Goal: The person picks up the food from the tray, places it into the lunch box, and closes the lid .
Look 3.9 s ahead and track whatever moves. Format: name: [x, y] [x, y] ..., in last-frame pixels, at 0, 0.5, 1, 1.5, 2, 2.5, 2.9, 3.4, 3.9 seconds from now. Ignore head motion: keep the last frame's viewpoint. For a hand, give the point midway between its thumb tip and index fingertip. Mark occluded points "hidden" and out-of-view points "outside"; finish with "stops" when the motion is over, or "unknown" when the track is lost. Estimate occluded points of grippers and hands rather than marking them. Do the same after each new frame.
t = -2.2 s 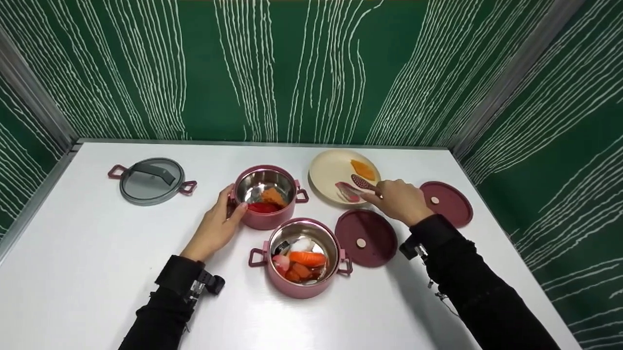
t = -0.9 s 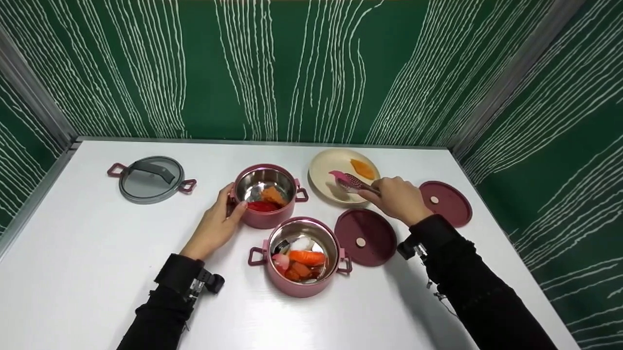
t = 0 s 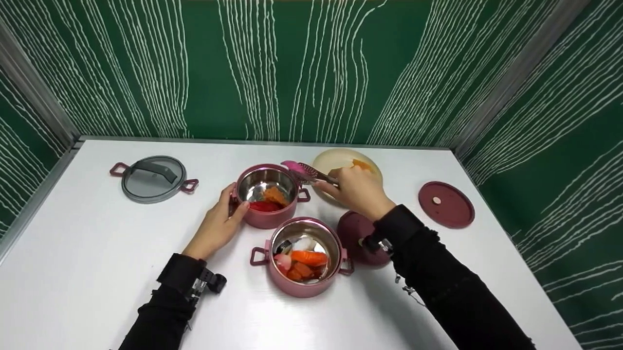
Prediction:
metal tongs: [317, 176] [302, 180] [294, 182] [294, 182] [295, 181] [296, 182] [295, 183] [293, 188] [309, 176]
pink food slice: [293, 167] [279, 173] [274, 176] [275, 176] [275, 176] [274, 178] [273, 179] [272, 183] [275, 186]
right hand: [336, 185] [321, 188] [316, 189] [315, 188] [316, 187] [317, 190] [317, 188] [314, 189] [325, 182]

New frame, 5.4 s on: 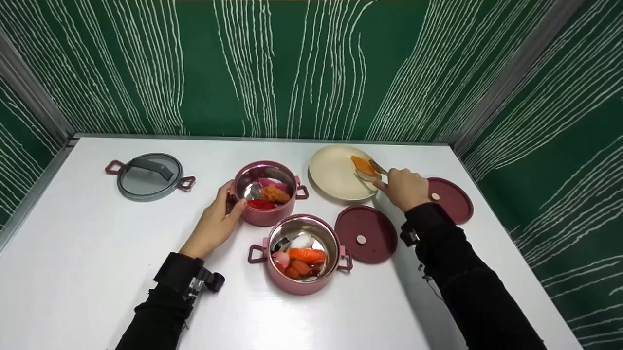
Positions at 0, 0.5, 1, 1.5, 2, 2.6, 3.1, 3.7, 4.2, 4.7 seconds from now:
metal tongs: [379, 175] [377, 175] [376, 174] [374, 173] [374, 173] [375, 174] [373, 174] [358, 170] [346, 169] [327, 172]
orange-yellow food slice: [363, 165] [361, 165] [359, 166] [360, 164] [360, 164] [358, 163] [358, 162] [337, 158] [322, 157] [302, 160]
right hand: [397, 183] [396, 182] [394, 181] [392, 179] [391, 180] [391, 181] [391, 180] [374, 178] [362, 178] [346, 180]

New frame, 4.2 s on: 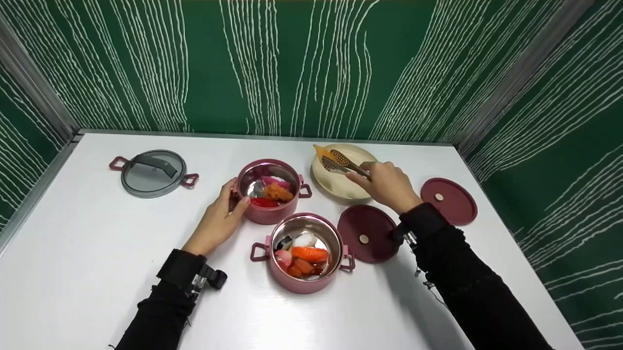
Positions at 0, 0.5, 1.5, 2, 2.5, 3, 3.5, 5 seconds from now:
metal tongs: [349, 168] [331, 171] [291, 191] [284, 195] [284, 195] [285, 195] [301, 180] [402, 170]
orange-yellow food slice: [326, 156] [306, 158] [266, 181] [259, 187] [257, 196] stops
right hand: [366, 177] [350, 180] [312, 194] [304, 199] [305, 202] [305, 200] [320, 187] [419, 173]

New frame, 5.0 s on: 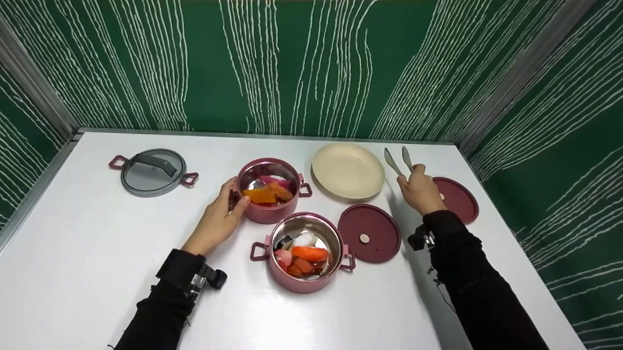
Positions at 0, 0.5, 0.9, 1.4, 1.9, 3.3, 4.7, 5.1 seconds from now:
metal tongs: [403, 169] [399, 175] [397, 175] [396, 176] [396, 177] [403, 186] stops
right hand: [421, 171] [418, 181] [414, 184] [412, 186] [413, 186] [407, 225] stops

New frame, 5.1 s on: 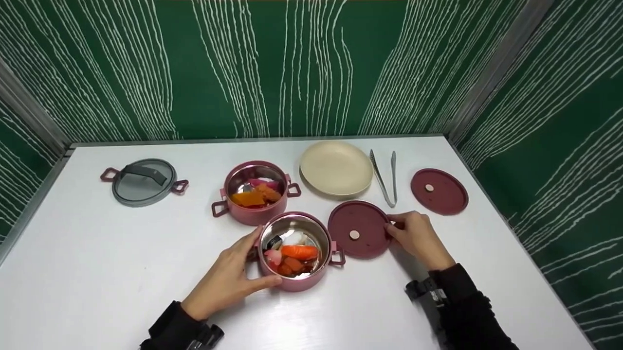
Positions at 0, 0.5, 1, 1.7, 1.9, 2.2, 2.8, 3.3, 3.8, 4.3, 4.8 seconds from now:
large maroon lid: [359, 229] [363, 223] [364, 214] [338, 224] [326, 230] [311, 237] [300, 242] stops
left hand: [285, 249] [287, 249] [288, 249] [288, 249] [287, 248] [287, 244] [286, 246] [287, 248] [283, 239] [295, 237] [296, 239]
right hand: [397, 220] [402, 213] [403, 204] [377, 210] [366, 213] [350, 218] [339, 223] [336, 226] [335, 221] [325, 233] [322, 235]

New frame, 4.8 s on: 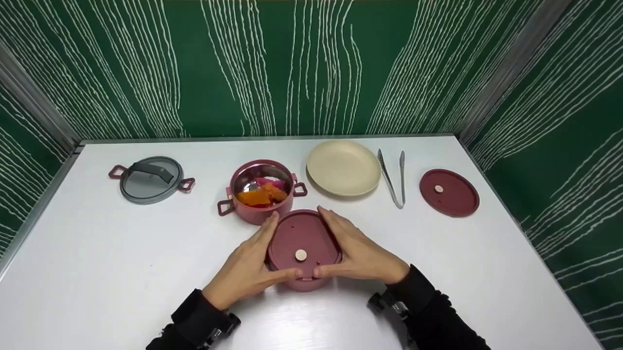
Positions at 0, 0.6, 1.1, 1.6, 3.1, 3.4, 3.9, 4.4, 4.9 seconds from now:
left hand: [302, 240] [302, 241] [302, 241] [306, 243] [299, 242] [297, 241] [290, 229] stops
right hand: [328, 236] [328, 237] [327, 237] [328, 236] [331, 234] [351, 216] [422, 185] [465, 179] [484, 190]

